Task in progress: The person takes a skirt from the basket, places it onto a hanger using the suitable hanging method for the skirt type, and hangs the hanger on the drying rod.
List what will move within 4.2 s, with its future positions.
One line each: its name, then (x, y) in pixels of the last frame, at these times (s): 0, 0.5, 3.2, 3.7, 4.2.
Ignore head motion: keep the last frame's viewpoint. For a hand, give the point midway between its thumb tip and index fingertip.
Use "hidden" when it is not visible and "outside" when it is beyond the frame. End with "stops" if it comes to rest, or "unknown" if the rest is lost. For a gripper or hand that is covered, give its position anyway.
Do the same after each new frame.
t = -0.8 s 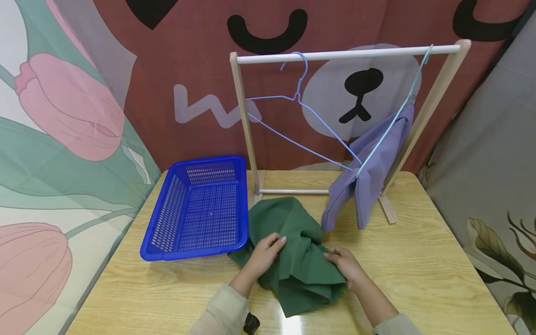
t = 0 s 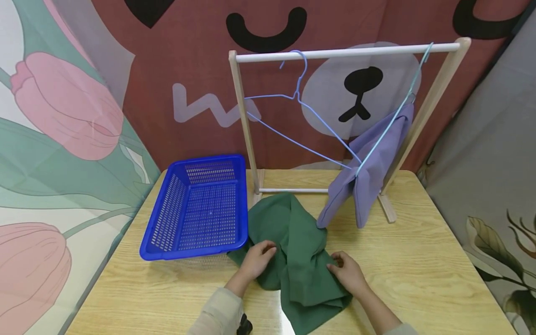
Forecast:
green skirt: (295, 259) (294, 257) (309, 264) (315, 261) (317, 268)
left hand: (278, 249) (274, 264) (255, 226) (262, 233) (260, 231)
right hand: (332, 262) (311, 282) unknown

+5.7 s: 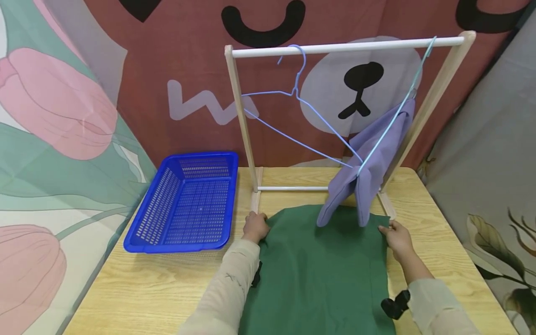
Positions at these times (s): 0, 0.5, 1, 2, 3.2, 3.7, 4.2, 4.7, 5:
green skirt: (318, 272) (312, 267) (306, 265) (302, 264) (301, 261) stops
left hand: (270, 225) (257, 203) (249, 199) (280, 246) (297, 277) (319, 301) (331, 316) (336, 322) (336, 320)
right hand: (385, 226) (384, 218) (369, 228) (371, 252) (381, 201) (376, 167) (360, 141) (345, 141) (343, 145)

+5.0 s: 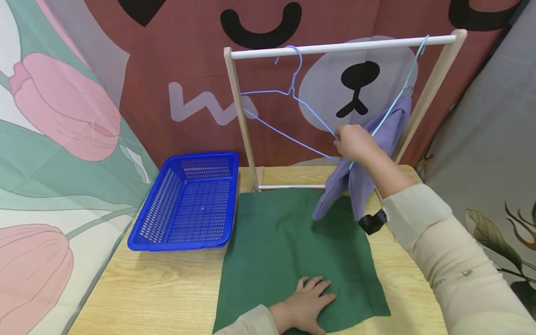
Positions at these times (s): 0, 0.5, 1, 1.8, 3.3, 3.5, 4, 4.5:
green skirt: (298, 259) (298, 255) (298, 250) (297, 238) (294, 232) stops
blue wire hanger: (293, 96) (286, 99) (283, 100) (286, 98) (309, 124) (309, 136) (312, 165) (319, 186)
left hand: (336, 315) (329, 304) (325, 294) (317, 271) (312, 263) stops
right hand: (341, 142) (326, 151) (316, 159) (323, 157) (354, 199) (355, 210) (356, 238) (357, 256)

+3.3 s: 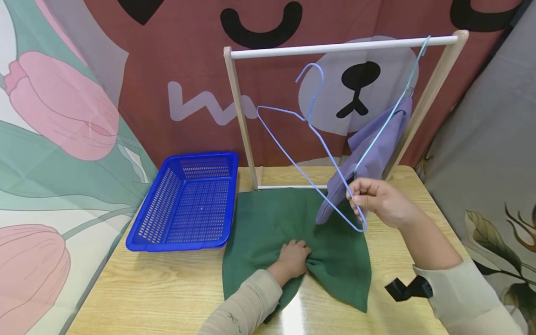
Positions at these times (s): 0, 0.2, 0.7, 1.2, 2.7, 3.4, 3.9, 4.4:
green skirt: (293, 233) (293, 233) (293, 233) (293, 233) (293, 231) (291, 223) stops
blue wire hanger: (309, 125) (309, 136) (312, 166) (319, 187) (359, 218) (361, 222) (360, 228) (359, 228)
left hand: (312, 264) (311, 264) (309, 262) (310, 262) (307, 255) (296, 242) (290, 237) (284, 231)
right hand: (354, 200) (355, 211) (356, 240) (357, 258) (366, 280) (368, 282) (367, 288) (368, 291)

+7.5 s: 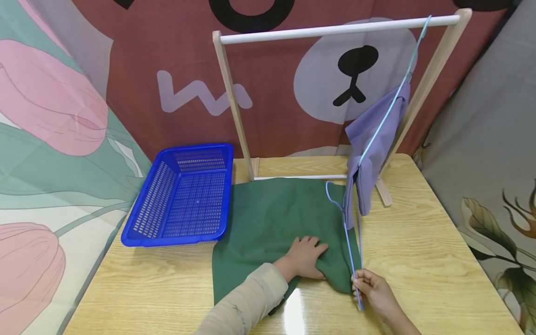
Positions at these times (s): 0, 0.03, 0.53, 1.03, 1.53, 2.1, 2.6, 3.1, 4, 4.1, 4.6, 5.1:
green skirt: (283, 228) (283, 228) (283, 229) (279, 226) (258, 221) (258, 221) (268, 225) (271, 227) (276, 232) (277, 232) (279, 236) (279, 236)
blue wire hanger: (344, 218) (344, 218) (346, 218) (352, 219) (354, 219) (351, 215) (349, 215) (347, 216) (346, 216) (346, 217) (342, 218) (326, 217)
left hand: (328, 261) (328, 261) (323, 251) (309, 241) (284, 222) (287, 221) (299, 231) unknown
right hand: (354, 282) (354, 282) (357, 284) (361, 281) (362, 279) (358, 278) (355, 278) (354, 278) (351, 278) (350, 279) (346, 279) (339, 283)

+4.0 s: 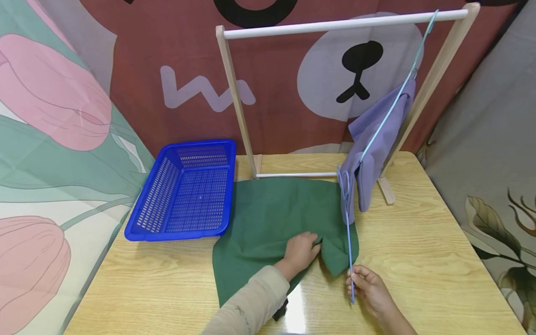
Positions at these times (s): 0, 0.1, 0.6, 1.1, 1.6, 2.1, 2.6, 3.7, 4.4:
green skirt: (278, 229) (278, 229) (281, 233) (280, 233) (273, 236) (273, 236) (273, 236) (272, 241) (271, 241)
blue wire hanger: (348, 214) (348, 214) (343, 216) (328, 214) (319, 217) (314, 219) (311, 220) (309, 220) (305, 219)
left hand: (319, 248) (321, 248) (329, 260) (328, 256) (319, 223) (317, 217) (314, 219) (312, 220) (308, 218)
right hand: (352, 276) (351, 276) (347, 277) (340, 280) (336, 283) (336, 286) (339, 283) (353, 242) (352, 231)

